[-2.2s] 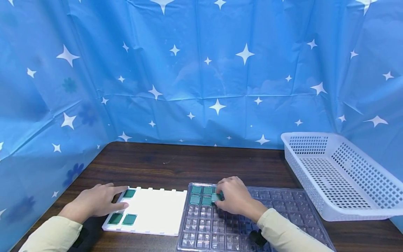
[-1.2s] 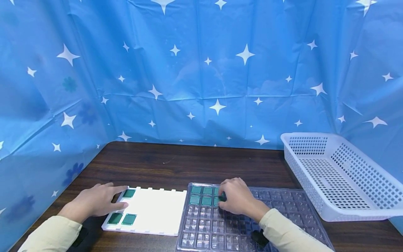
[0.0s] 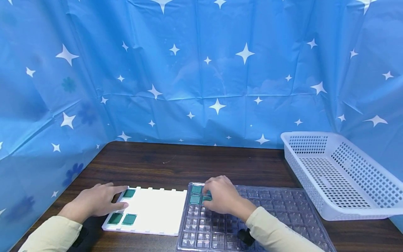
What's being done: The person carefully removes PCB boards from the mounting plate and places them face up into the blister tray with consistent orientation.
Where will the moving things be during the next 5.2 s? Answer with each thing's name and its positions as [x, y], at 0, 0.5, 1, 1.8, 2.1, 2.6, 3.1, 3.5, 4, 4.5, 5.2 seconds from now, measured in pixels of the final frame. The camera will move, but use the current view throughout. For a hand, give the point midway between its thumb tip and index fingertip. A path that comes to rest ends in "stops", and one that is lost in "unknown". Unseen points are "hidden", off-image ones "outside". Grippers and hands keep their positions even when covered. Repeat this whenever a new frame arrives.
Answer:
right hand: [193, 191] [189, 193] [183, 194] [170, 197] [167, 197] [160, 200] [154, 202] [147, 204] [140, 207] [128, 209] [129, 215]

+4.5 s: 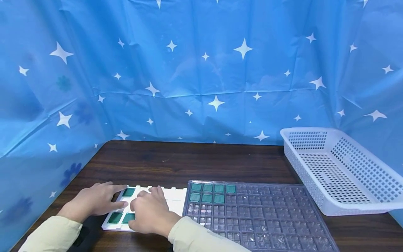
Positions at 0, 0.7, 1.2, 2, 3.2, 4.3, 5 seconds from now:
green square PCB board: [128, 218] [127, 218] [127, 218] [134, 214] [185, 200] [215, 198] [230, 196]
left hand: [125, 189] [124, 190] [122, 190] [117, 193] [117, 196] stops
right hand: [128, 208] [129, 214] [129, 214] [135, 209] [175, 193] [200, 191] [213, 190]

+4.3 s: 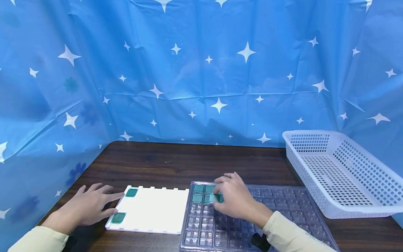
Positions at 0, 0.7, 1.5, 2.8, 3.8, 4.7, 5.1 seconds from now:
green square PCB board: [217, 199] [231, 197] [233, 199] hidden hidden [234, 202] [234, 202]
left hand: [119, 196] [118, 197] [117, 198] [115, 202] [113, 208] stops
right hand: [202, 192] [215, 191] [217, 193] [204, 191] [168, 189] [151, 186] [145, 187]

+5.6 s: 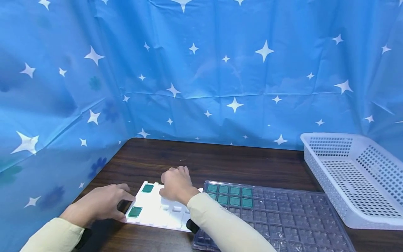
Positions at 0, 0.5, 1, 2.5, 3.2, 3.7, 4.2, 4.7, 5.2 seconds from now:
green square PCB board: [147, 188] [147, 188] [147, 188] [145, 189] [147, 188] [147, 189] [152, 190] [160, 195] [171, 197]
right hand: [156, 181] [149, 182] [149, 182] [144, 182] [147, 183] [145, 184] [151, 187] [158, 190] [168, 193]

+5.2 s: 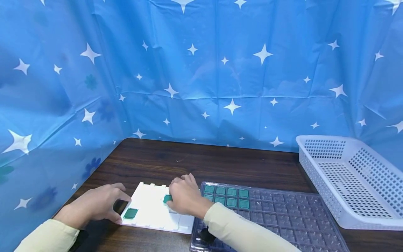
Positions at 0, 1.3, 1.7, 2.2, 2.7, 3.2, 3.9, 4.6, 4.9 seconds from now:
green square PCB board: [168, 199] [182, 202] [186, 203] [190, 204] [200, 205] [203, 206] stops
right hand: [165, 194] [175, 196] [178, 196] [183, 197] [190, 197] [193, 199] stops

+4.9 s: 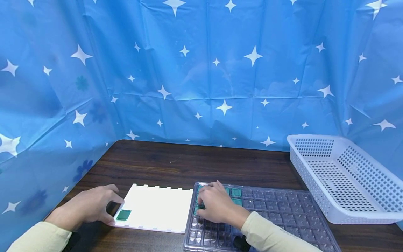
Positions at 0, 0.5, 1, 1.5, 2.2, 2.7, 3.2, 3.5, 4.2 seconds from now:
right hand: [188, 201] [189, 205] [185, 204] [169, 200] [160, 199] [155, 200] [153, 201] [148, 203] [142, 204]

